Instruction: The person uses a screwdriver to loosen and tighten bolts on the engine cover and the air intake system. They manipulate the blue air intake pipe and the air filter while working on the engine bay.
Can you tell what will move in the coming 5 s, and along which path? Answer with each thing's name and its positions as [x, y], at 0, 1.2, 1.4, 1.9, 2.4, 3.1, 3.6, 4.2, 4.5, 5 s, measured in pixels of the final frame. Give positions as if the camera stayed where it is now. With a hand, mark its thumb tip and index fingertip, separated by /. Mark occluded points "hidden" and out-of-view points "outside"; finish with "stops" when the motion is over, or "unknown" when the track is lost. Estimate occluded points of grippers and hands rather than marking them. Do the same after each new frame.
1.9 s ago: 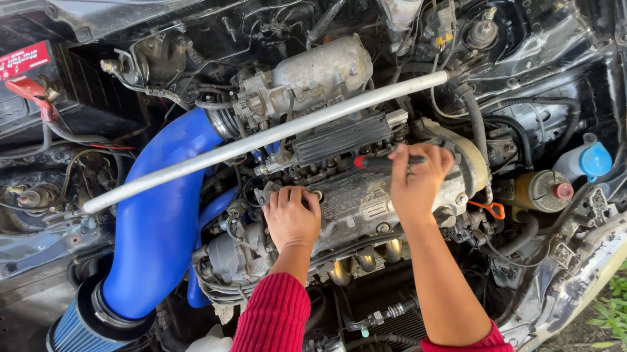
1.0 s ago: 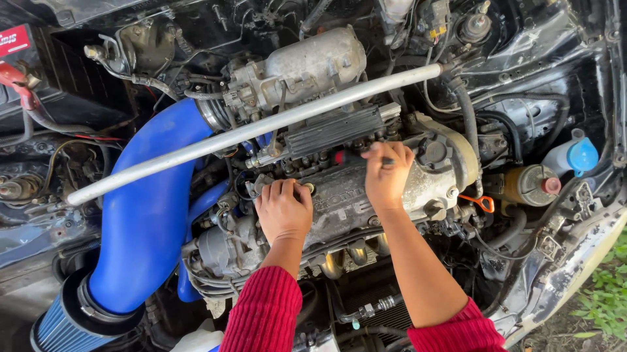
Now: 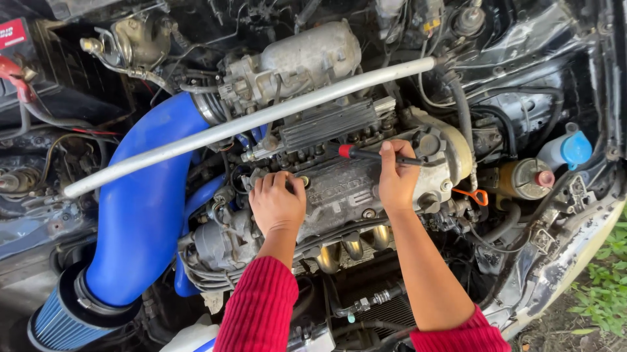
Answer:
black detailing brush with red collar: [372, 155] [411, 312] [362, 338] outside outside outside outside outside outside outside
left hand: [287, 177]/[287, 179] [251, 271]/[259, 257] outside outside outside outside outside outside outside outside
right hand: [389, 144]/[381, 155] [417, 325]/[408, 304] [375, 349]/[361, 331] outside outside outside outside outside outside outside

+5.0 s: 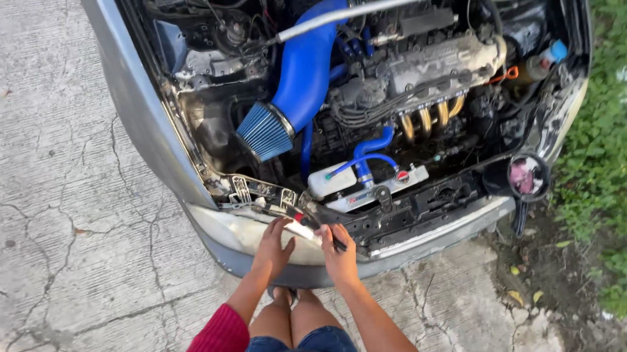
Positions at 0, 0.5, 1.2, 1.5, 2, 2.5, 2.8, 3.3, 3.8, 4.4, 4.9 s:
black detailing brush with red collar: [313, 227] [308, 203] [277, 175] [280, 152] [272, 91] [266, 83] [267, 84] [264, 86] [264, 84] [317, 100] [314, 72]
left hand: [293, 238]/[292, 220] [226, 158]/[235, 152] [196, 22]/[195, 14] [197, 16]/[198, 17] [196, 19]/[199, 19] [202, 16]/[202, 16] [213, 23]/[209, 19] [226, 64]/[230, 49] [228, 62]/[228, 50] stops
right hand: [325, 226]/[318, 236] [321, 203]/[315, 198] [292, 181]/[283, 178] [292, 156]/[284, 156] [268, 98]/[269, 97] [262, 86]/[262, 83] [262, 85]/[264, 83] [262, 85]/[264, 84] [262, 83]/[262, 83] [325, 109]/[319, 107] [328, 71]/[313, 74]

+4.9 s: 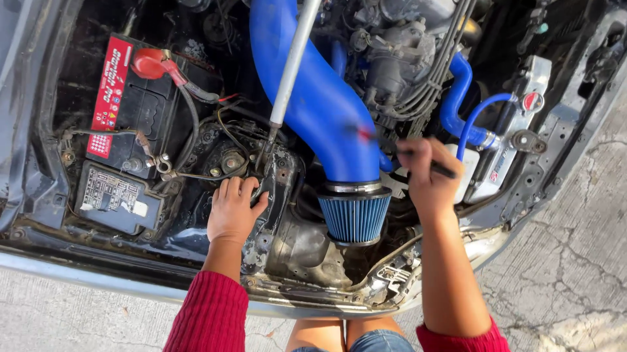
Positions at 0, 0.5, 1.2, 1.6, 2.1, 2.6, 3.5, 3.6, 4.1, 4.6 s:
black detailing brush with red collar: [400, 152] [406, 229] [392, 240] [394, 233] [373, 237] [384, 237] [394, 274] [394, 259] [383, 271] [395, 253]
left hand: [264, 193]/[253, 189] [266, 191]/[254, 187] [270, 191]/[257, 188] [271, 189]/[259, 184] [269, 189]/[257, 185] [270, 189]/[258, 184] [293, 231]/[293, 226] [308, 250]/[306, 240] [305, 254]/[299, 248] [304, 253]/[296, 253]
right hand: [424, 141]/[397, 151] [420, 228]/[401, 232] [404, 252]/[389, 244] [398, 244]/[388, 238] [370, 243]/[367, 243] [387, 248]/[378, 239] [405, 270]/[390, 270] [396, 269]/[385, 260] [388, 265]/[380, 270] [384, 263]/[386, 257]

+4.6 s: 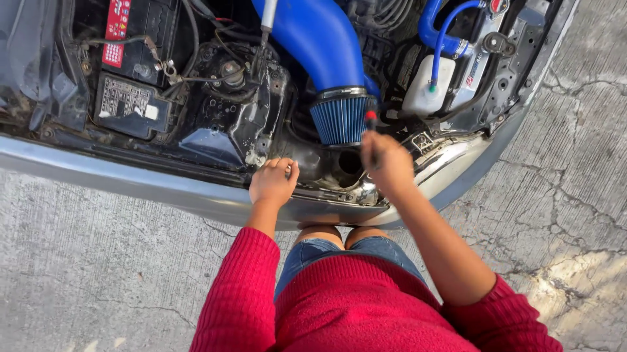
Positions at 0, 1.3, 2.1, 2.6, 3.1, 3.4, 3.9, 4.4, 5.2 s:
black detailing brush with red collar: [373, 137] [317, 157] [293, 160] [315, 165] [333, 172] [328, 180] [329, 173] [325, 182] [339, 188]
left hand: [296, 165]/[290, 170] [287, 162]/[282, 174] [283, 162]/[281, 174] [283, 161]/[281, 176] [283, 163]/[281, 177] [282, 163]/[281, 175] [284, 162]/[280, 177] [288, 166]/[282, 179] [296, 170]/[289, 173]
right hand: [364, 146]/[365, 143] [305, 165]/[310, 165] [291, 163]/[291, 164] [314, 174]/[312, 167] [328, 172]/[329, 172] [321, 172]/[324, 179] [324, 170]/[326, 173] [328, 182]/[322, 183] [336, 188]/[339, 186]

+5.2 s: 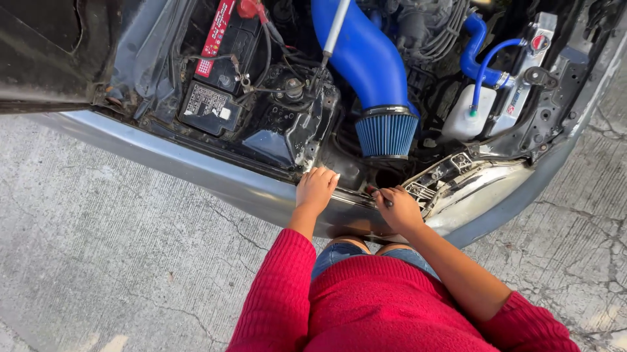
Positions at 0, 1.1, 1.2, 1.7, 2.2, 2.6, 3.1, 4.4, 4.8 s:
black detailing brush with red collar: [378, 197] [376, 198] [360, 193] [316, 160] [307, 150] [300, 144] [307, 148] [354, 185] [355, 179]
left hand: [338, 177]/[331, 180] [344, 173]/[333, 181] [342, 173]/[332, 177] [302, 170]/[288, 149] [295, 174]/[285, 150] [299, 172]/[289, 150] [294, 173]/[291, 153] [299, 176]/[296, 162] [297, 176]/[296, 162]
right hand: [375, 195]/[378, 195] [376, 203]/[372, 197] [361, 199]/[356, 192] [322, 160]/[316, 156] [307, 156]/[301, 149] [304, 149]/[299, 144] [306, 153]/[300, 147] [352, 183]/[353, 180] [362, 178]/[354, 177]

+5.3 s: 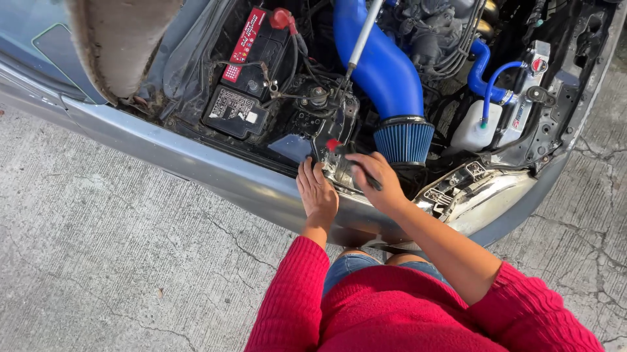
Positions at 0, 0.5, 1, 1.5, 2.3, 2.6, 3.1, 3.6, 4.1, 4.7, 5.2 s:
black detailing brush with red collar: [353, 162] [308, 149] [307, 143] [327, 133] [363, 160] [374, 169] [384, 167] [380, 188] [393, 187] [363, 179] [398, 128]
left hand: [323, 180]/[322, 166] [322, 177]/[324, 177] [323, 178]/[324, 176] [322, 177]/[324, 176] [322, 174]/[320, 173] [326, 175]/[318, 172] [321, 183]/[322, 176] [323, 185]/[322, 176] [321, 186]/[321, 177] [298, 156]/[285, 140] [299, 149]/[288, 132]
right hand: [355, 168]/[348, 157] [308, 155]/[303, 148] [307, 150]/[304, 143] [325, 135]/[322, 130] [364, 162]/[361, 158] [366, 165]/[369, 171] [379, 162]/[382, 165] [385, 187]/[379, 184] [388, 185]/[388, 184] [361, 185]/[359, 178] [406, 121]/[390, 122]

